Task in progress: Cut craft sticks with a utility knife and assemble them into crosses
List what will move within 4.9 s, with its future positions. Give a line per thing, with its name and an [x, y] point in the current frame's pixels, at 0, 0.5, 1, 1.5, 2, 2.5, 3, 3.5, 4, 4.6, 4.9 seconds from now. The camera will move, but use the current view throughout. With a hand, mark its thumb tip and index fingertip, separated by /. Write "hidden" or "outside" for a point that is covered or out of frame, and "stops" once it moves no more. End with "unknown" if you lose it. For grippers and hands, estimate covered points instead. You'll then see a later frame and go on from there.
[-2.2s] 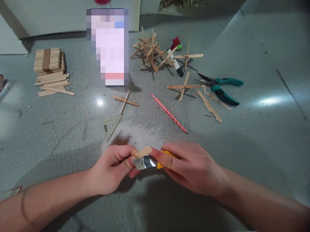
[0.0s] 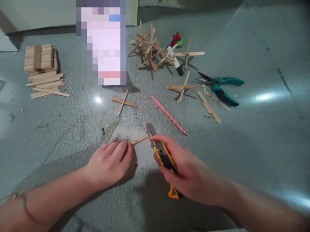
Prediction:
yellow and black utility knife: [165, 161] [155, 167] [153, 172] [153, 170] [153, 173] [151, 164] [152, 160] [152, 159] [155, 161] [155, 157] [149, 153]
left hand: [129, 153]/[132, 146] [132, 153]/[135, 146] [133, 150]/[134, 147] [133, 150]/[134, 147] [132, 151]/[134, 145] [133, 153]/[134, 145] [135, 149]/[135, 146] [132, 145]/[133, 153] [134, 146]/[132, 154] [134, 147]/[131, 153] [131, 145]/[134, 146]
right hand: [163, 168]/[150, 143] [155, 174]/[142, 150] [154, 177]/[140, 153] [154, 176]/[141, 154] [155, 177]/[140, 153] [157, 175]/[140, 155] [151, 166]/[142, 158] [153, 165]/[143, 154] [157, 170]/[144, 151] [155, 165]/[141, 147] [154, 165]/[145, 143]

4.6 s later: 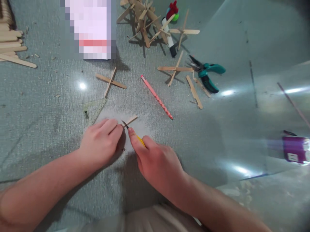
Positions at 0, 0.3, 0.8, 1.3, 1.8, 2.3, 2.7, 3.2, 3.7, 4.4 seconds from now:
yellow and black utility knife: [141, 141] [136, 138] [136, 137] [134, 136] [132, 132] [136, 134] [138, 139] [150, 142] [166, 135] [159, 133]
wooden craft stick: [125, 124] [125, 124] [126, 123] [126, 123] [125, 121] [127, 124] [129, 125] [128, 127] [139, 143] [125, 130]
left hand: [120, 132]/[117, 138] [117, 130]/[120, 130] [120, 132]/[119, 136] [118, 131]/[118, 136] [117, 130]/[118, 134] [120, 131]/[118, 135] [120, 130]/[119, 136] [119, 130]/[120, 131] [127, 154]/[125, 161] [124, 140]/[126, 139]
right hand: [141, 149]/[127, 132] [140, 148]/[132, 127] [140, 144]/[135, 132] [139, 143]/[136, 131] [138, 143]/[133, 131] [138, 143]/[137, 133] [136, 145]/[137, 136] [147, 144]/[147, 136] [153, 139]/[155, 131] [151, 138]/[148, 130]

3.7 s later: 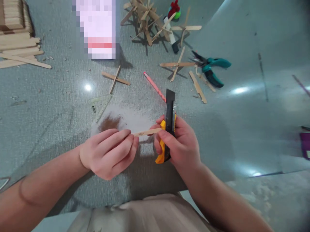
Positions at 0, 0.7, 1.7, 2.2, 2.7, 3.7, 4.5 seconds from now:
yellow and black utility knife: [168, 126] [162, 125] [151, 145] [150, 146] [141, 135] stops
wooden craft stick: [143, 133] [130, 122] [128, 121] [128, 121] [128, 121] [129, 119] [130, 118]
left hand: [132, 143]/[130, 149] [129, 131]/[130, 130] [126, 132]/[130, 129] [127, 133]/[129, 129] [128, 133]/[130, 128] [124, 125]/[126, 123] [127, 122]/[124, 134]
right hand: [156, 129]/[158, 123] [154, 130]/[152, 122] [149, 145]/[141, 135] [148, 145]/[141, 136] [146, 140]/[140, 132] [145, 137]/[139, 129] [147, 143]/[140, 131]

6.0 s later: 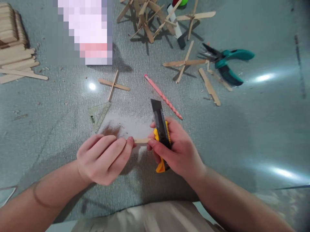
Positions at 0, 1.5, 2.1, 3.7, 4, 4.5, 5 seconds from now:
yellow and black utility knife: [161, 134] [167, 131] [162, 133] [190, 152] hidden [198, 141] [182, 145]
wooden craft stick: [138, 141] [135, 137] [131, 142] [131, 151] [130, 140] [125, 134] [124, 135]
left hand: [129, 142]/[131, 143] [123, 148]/[111, 153] [128, 143]/[129, 139] outside [121, 132]/[126, 133] [123, 129]/[125, 130] [121, 128]/[124, 131]
right hand: [149, 139]/[152, 129] [152, 137]/[155, 127] [148, 139]/[150, 130] [196, 145]/[189, 121] outside/[278, 110] [157, 130]/[149, 120] [148, 136]/[140, 131]

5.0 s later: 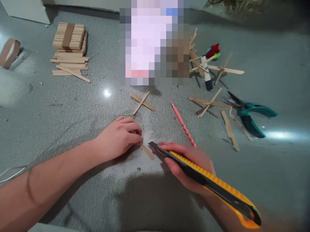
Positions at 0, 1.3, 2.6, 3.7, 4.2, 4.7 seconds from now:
yellow and black utility knife: [206, 179] [175, 189] [166, 196] [155, 186] [157, 192] [156, 190]
wooden craft stick: [144, 148] [144, 151] [144, 145] [156, 172] [156, 176] [156, 173]
right hand: [166, 157]/[161, 149] [157, 166]/[145, 158] [149, 169]/[144, 166] [157, 189]/[154, 192] [164, 184]/[160, 183] [157, 200]/[157, 197]

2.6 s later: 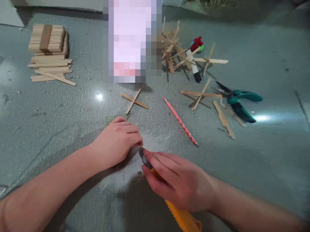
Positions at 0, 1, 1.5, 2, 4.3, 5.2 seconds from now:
yellow and black utility knife: [172, 203] [159, 193] [162, 199] [160, 197] hidden [222, 176]
wooden craft stick: [141, 148] [157, 177] [158, 182] [158, 177] [171, 164] [150, 147]
right hand: [150, 174]/[145, 171] [161, 196]/[158, 200] [168, 189]/[164, 188] [164, 209]/[163, 206] unknown

